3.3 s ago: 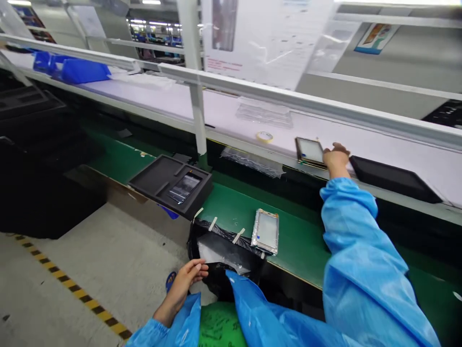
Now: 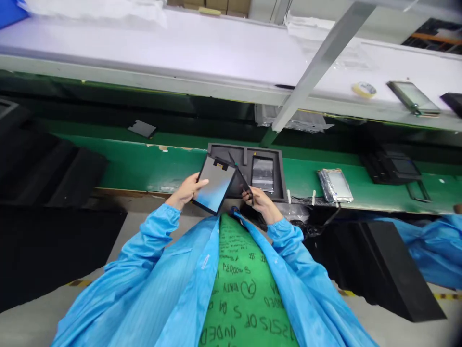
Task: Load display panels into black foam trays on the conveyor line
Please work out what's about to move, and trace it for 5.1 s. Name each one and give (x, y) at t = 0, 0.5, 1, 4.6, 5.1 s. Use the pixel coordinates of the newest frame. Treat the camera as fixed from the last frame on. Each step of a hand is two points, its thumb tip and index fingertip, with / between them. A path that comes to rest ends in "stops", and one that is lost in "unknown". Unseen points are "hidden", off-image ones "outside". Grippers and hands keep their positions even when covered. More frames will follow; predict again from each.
silver-backed display panel: (214, 183) (207, 195) (212, 192) (228, 170) (228, 170)
silver-backed display panel: (241, 177) (222, 203) (202, 217) (273, 174) (265, 172)
left hand: (210, 183)/(208, 182) (203, 201)/(207, 201) (206, 189)/(202, 179) (260, 172)/(259, 162) (260, 178)/(257, 170)
right hand: (242, 188)/(241, 189) (225, 205)/(230, 204) (225, 184)/(224, 183) (275, 182)/(278, 177) (269, 184)/(272, 179)

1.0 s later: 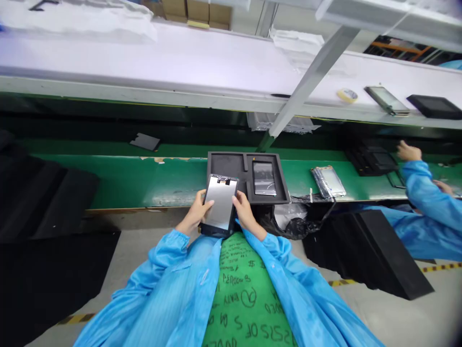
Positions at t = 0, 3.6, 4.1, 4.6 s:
silver-backed display panel: (219, 201) (230, 177) stops
silver-backed display panel: (217, 229) (271, 180) (262, 177) (264, 176)
left hand: (216, 200)/(209, 189) (265, 177)/(262, 167) (263, 182)/(258, 174) (266, 181)/(262, 173)
right hand: (235, 193)/(232, 191) (279, 185)/(281, 179) (272, 187)/(274, 181) (272, 189)/(273, 183)

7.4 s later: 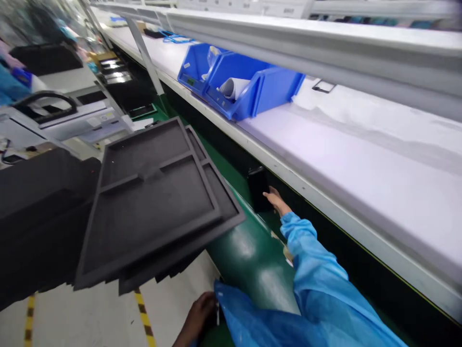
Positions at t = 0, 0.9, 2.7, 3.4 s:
glossy black display panel: (259, 188) outside outside outside
glossy black display panel: (261, 191) outside hidden hidden
left hand: (218, 303)/(218, 299) outside outside outside
right hand: (263, 192)/(263, 188) outside unknown

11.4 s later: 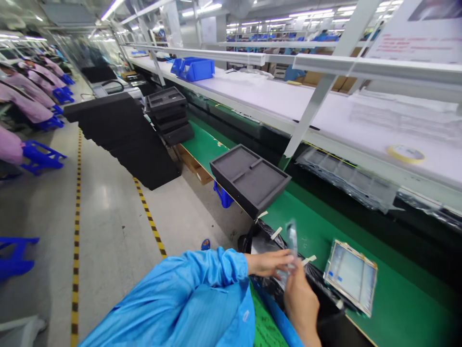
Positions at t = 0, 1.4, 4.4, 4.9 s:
gold-edged touch glass: (291, 249) (295, 265) hidden (232, 253)
clear plastic sleeve: (291, 247) (295, 262) hidden (265, 261)
left hand: (291, 259)/(291, 251) (271, 279)/(274, 274) unknown
right hand: (290, 272)/(295, 258) (272, 261)/(272, 263) unknown

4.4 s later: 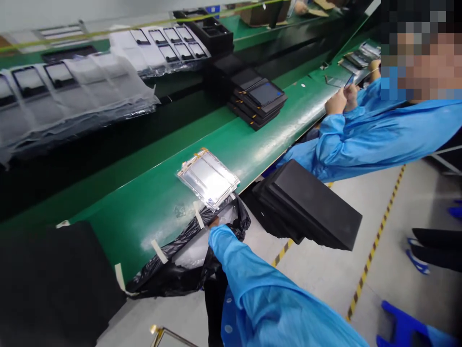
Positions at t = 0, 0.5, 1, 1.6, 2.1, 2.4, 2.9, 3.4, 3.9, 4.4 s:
clear plastic sleeve: hidden (194, 246) (205, 233) (205, 233) (205, 233) (205, 233) (205, 233) (205, 233) hidden hidden
plastic-wrapped touch glass: (209, 178) (209, 178) (209, 178) (209, 178) (209, 178) (209, 178) (209, 178) (207, 174) (159, 254) (153, 334)

